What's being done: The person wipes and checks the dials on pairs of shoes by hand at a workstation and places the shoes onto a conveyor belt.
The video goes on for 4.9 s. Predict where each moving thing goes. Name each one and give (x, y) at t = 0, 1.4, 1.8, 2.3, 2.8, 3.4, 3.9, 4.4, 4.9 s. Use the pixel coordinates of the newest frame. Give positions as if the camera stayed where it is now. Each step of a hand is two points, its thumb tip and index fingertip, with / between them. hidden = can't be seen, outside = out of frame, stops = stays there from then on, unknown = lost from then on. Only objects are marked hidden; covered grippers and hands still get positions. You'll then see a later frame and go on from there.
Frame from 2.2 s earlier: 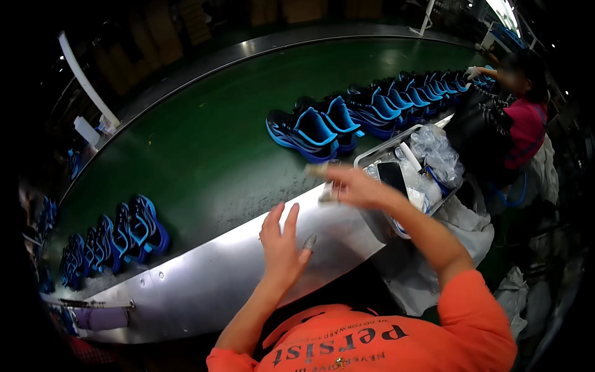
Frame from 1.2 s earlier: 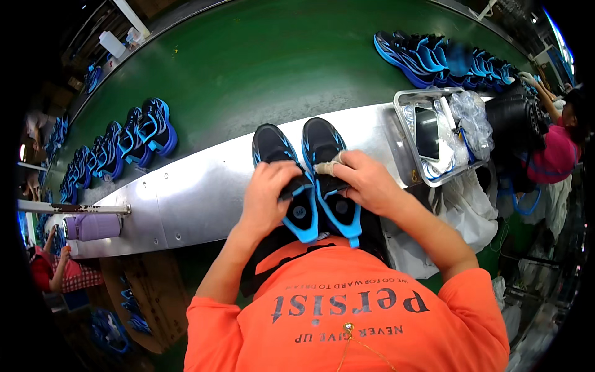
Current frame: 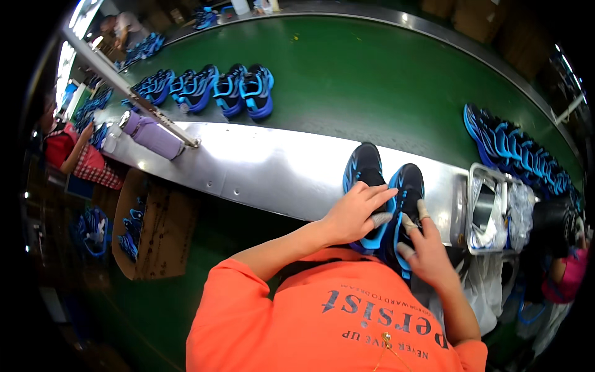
black and blue sneaker: (366, 191) (418, 156) (405, 164) (404, 161) (404, 161) (401, 168) (402, 166) (399, 162) (398, 161)
black and blue sneaker: (407, 214) (457, 173) (443, 179) (442, 178) (441, 176) (440, 182) (436, 182) stops
left hand: (383, 216)/(389, 199) (409, 170)/(419, 163) (398, 178)/(410, 163) (420, 213)/(427, 205) (435, 216)/(433, 215) (397, 179)/(408, 164) (398, 180)/(407, 165) (384, 176)/(403, 165) (396, 191)/(399, 192)
right hand: (404, 245)/(404, 220) (441, 196)/(437, 182) (435, 199)/(436, 184) (437, 200)/(438, 185) (435, 199)/(435, 183) (445, 185)/(441, 176) (440, 182)/(436, 177) (431, 177)/(427, 171) (396, 180)/(394, 166)

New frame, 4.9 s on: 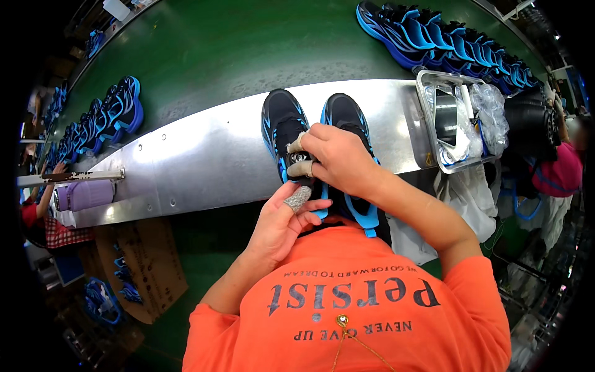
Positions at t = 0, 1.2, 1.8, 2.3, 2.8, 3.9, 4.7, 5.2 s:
black and blue sneaker: (290, 149) (287, 148) (290, 152) (286, 150) (174, 69) (121, 97) stops
black and blue sneaker: (351, 153) (351, 153) (351, 153) (360, 164) (213, 63) (135, 81) stops
black and blue sneaker: (388, 35) (388, 35) (388, 35) (388, 35) (388, 35) (250, 137) (258, 168) (261, 177)
black and blue sneaker: (414, 35) (414, 35) (414, 35) (414, 35) (414, 35) (290, 73) (302, 200) (324, 200)
left hand: (302, 189)/(313, 180) (296, 168)/(287, 154) (292, 194)/(284, 192) (348, 229)/(348, 212) (187, 66)/(182, 70) (212, 169)/(200, 130) (243, 217)/(265, 184) (259, 216)/(274, 191)
right hand: (300, 170)/(291, 153) (305, 181)/(294, 136) (301, 170)/(291, 152) (297, 175)/(297, 158) (407, 69)/(409, 41) (322, 97)/(306, 69) (335, 237)/(323, 208) (336, 220)/(332, 198)

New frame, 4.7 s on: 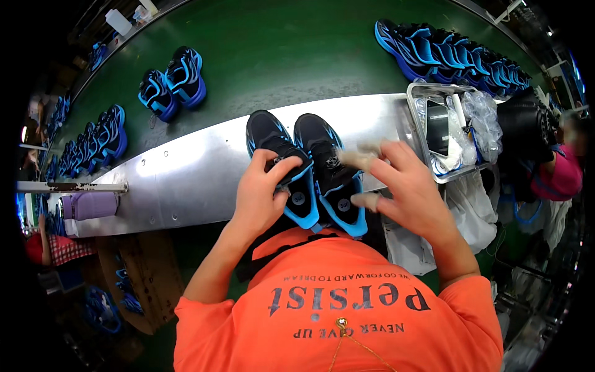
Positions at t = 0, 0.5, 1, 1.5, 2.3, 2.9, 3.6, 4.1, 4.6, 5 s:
black and blue sneaker: (282, 167) (285, 175) (284, 174) (270, 167) (260, 167) (285, 148) stops
black and blue sneaker: (330, 172) (345, 180) (344, 178) (331, 178) (329, 176) (340, 145) (330, 141) stops
left hand: (278, 194)/(298, 166) (291, 195)/(305, 172) (285, 188)/(298, 169) (283, 190)/(285, 169) (273, 191)/(276, 166) (297, 152)/(305, 130) (341, 175)/(349, 174) (342, 179)/(350, 174) (344, 178)/(351, 174) (348, 173)/(356, 173)
right hand: (355, 203)/(346, 176) (353, 199)/(351, 178) (350, 190)/(338, 174) (334, 219)/(315, 181) (340, 203)/(333, 181) (351, 174)/(339, 152) (341, 163)/(332, 146) (340, 163)/(332, 147) (341, 165)/(335, 152) (341, 160)/(334, 152)

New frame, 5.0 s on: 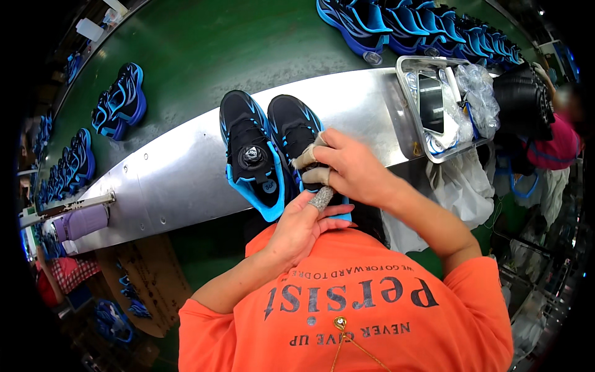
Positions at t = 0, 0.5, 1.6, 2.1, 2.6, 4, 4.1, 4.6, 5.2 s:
black and blue sneaker: (251, 154) (251, 154) (251, 154) (254, 170) (246, 168) (235, 175) (235, 175) (236, 173) (242, 168)
black and blue sneaker: (304, 153) (313, 151) (312, 156) (309, 172) stops
left hand: (327, 191)/(337, 185) (331, 165)/(317, 157) (271, 178)/(273, 167) (245, 186)/(251, 161) (247, 210)/(259, 207) (233, 211)/(249, 202) (232, 211)/(249, 202) (237, 211)/(252, 199) (304, 238)/(305, 211)
right hand: (316, 175)/(305, 165) (328, 190)/(321, 132) (317, 187)/(323, 168) (309, 181)/(300, 166) (258, 190)/(233, 176) (236, 194)/(221, 178) (233, 197)/(219, 180) (238, 193)/(227, 175) (255, 176)/(248, 160)

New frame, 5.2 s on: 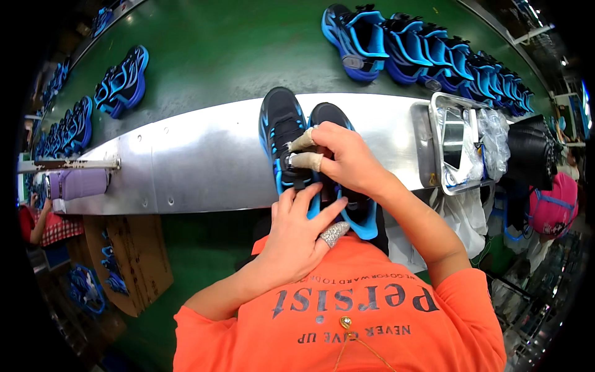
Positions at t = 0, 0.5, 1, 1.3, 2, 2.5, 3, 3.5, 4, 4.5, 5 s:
black and blue sneaker: (288, 151) (315, 152) (208, 48) stops
black and blue sneaker: (342, 172) (361, 157) (270, 50) (270, 50) (270, 50) (270, 50) (267, 58) (319, 24) stops
black and blue sneaker: (353, 42) (353, 42) (353, 42) (345, 43) (339, 157) (324, 156) (324, 163) (324, 163) (327, 152) (327, 147) (331, 153)
black and blue sneaker: (403, 49) (403, 49) (403, 49) (391, 60) (386, 152) (385, 161) (383, 176) (388, 164) (390, 161) (390, 157) (386, 161)
left hand: (337, 226)/(344, 201) (386, 215)/(367, 211) (317, 33)/(326, 21) (383, 74)/(378, 56) (345, 173)/(341, 127) (336, 181)/(350, 160) (251, 95)/(254, 68) (307, 111)/(317, 103) (339, 165)/(349, 150) (343, 164)/(348, 144) (340, 170)/(354, 155)
right hand: (302, 160)/(298, 144) (368, 126)/(363, 122) (418, 75)/(422, 57) (405, 79)/(409, 67) (398, 169)/(397, 125) (393, 178)/(387, 156) (395, 207)/(379, 179) (395, 207)/(385, 176) (394, 184)/(387, 167) (398, 171)/(399, 152) (391, 178)/(388, 156)

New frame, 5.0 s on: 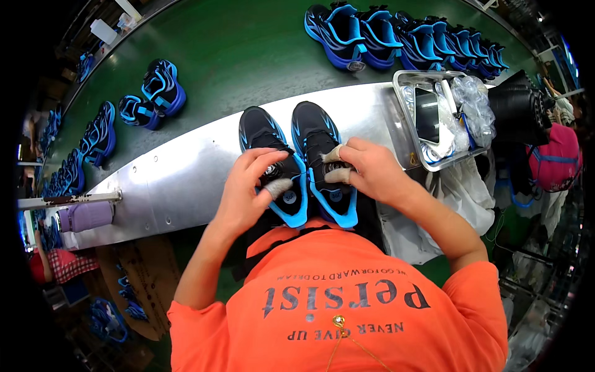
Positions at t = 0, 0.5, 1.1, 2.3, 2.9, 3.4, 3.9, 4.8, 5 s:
black and blue sneaker: (272, 166) (273, 160) (274, 159) (274, 159) (279, 165) (286, 163) (295, 163) (306, 154) (309, 154)
black and blue sneaker: (324, 163) (324, 159) (323, 158) (326, 156) (328, 162) (334, 161) (343, 162) (358, 160) (358, 160)
left hand: (279, 181)/(289, 164) (272, 180)/(286, 159) (315, 225)/(329, 206) (335, 203)/(345, 192) (282, 183)/(286, 158) (290, 178)/(293, 154) (293, 193)/(318, 174) (316, 185)/(323, 176) (319, 184)/(325, 174)
right hand: (335, 179)/(327, 157) (340, 186)/(327, 164) (336, 182)/(326, 159) (337, 179)/(333, 156) (339, 172)/(335, 160) (341, 155)/(337, 150) (342, 153)/(338, 148) (311, 170)/(297, 154) (317, 170)/(299, 150)

